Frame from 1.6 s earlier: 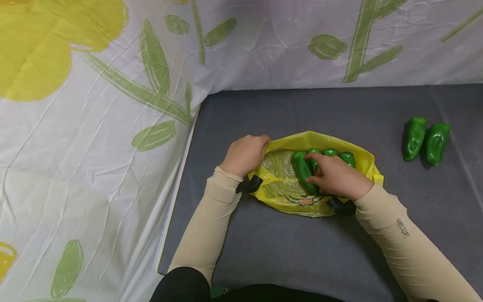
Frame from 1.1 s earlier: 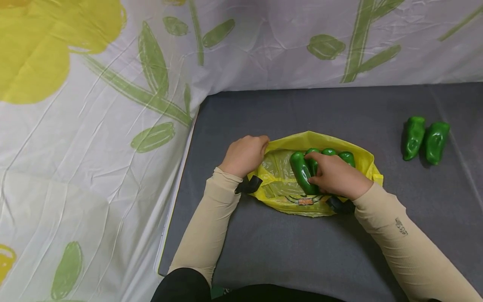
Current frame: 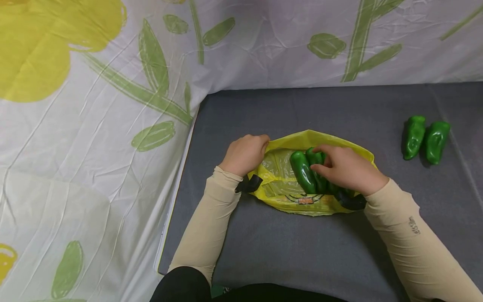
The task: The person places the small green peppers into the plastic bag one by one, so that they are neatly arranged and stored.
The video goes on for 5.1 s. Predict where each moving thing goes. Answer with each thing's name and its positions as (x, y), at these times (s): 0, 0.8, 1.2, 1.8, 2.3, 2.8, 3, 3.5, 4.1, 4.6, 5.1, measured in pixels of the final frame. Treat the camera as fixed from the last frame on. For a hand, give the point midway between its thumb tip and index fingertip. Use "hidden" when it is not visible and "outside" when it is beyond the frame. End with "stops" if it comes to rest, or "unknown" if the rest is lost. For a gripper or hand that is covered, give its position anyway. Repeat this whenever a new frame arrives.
right hand: (307, 161) (320, 151) (330, 145) (356, 134) (385, 126) (404, 124) (415, 124) (423, 129) (419, 136) (416, 138) (408, 139)

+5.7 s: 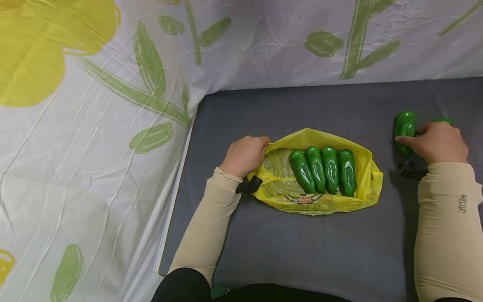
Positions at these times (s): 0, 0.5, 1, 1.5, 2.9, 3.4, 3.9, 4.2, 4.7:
small green pepper: (405, 131) (403, 132) (397, 131) (391, 127) (352, 137) (328, 147) (310, 158) (301, 165) (290, 169)
right hand: (404, 141) (401, 145) (393, 144) (387, 138) (351, 152) (326, 159) (310, 170) (301, 175) (289, 177)

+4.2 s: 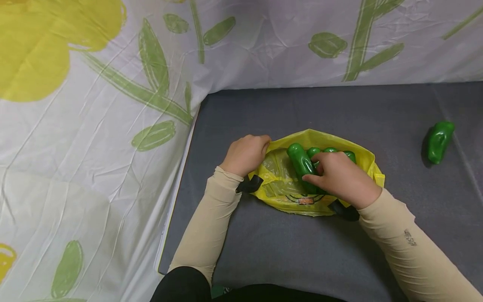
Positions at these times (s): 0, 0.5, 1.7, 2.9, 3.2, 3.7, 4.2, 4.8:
small green pepper: (303, 165) (292, 169) (290, 175) stops
right hand: (303, 175) (290, 177) (288, 180) (300, 165) (307, 162) (323, 149) (349, 134) (373, 128)

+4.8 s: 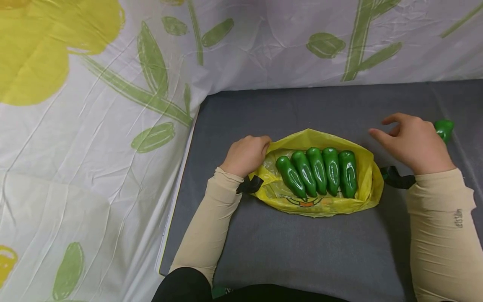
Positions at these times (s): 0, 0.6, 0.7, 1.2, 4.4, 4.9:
small green pepper: (442, 135) (442, 135) (442, 135) (442, 135) (423, 132) (406, 130)
right hand: (372, 127) (399, 125) (404, 126) (423, 126) (425, 138) (408, 138)

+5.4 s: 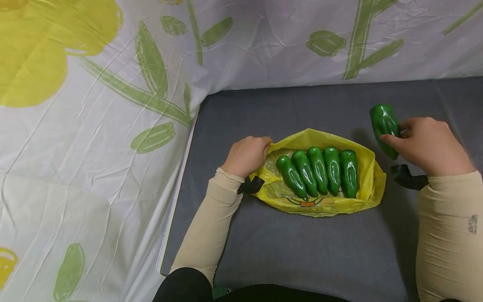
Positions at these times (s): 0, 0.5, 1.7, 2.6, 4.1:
small green pepper: (386, 130) (366, 136) (308, 160) (280, 178) hidden
right hand: (384, 139) (363, 147) (309, 172) (281, 189) unknown

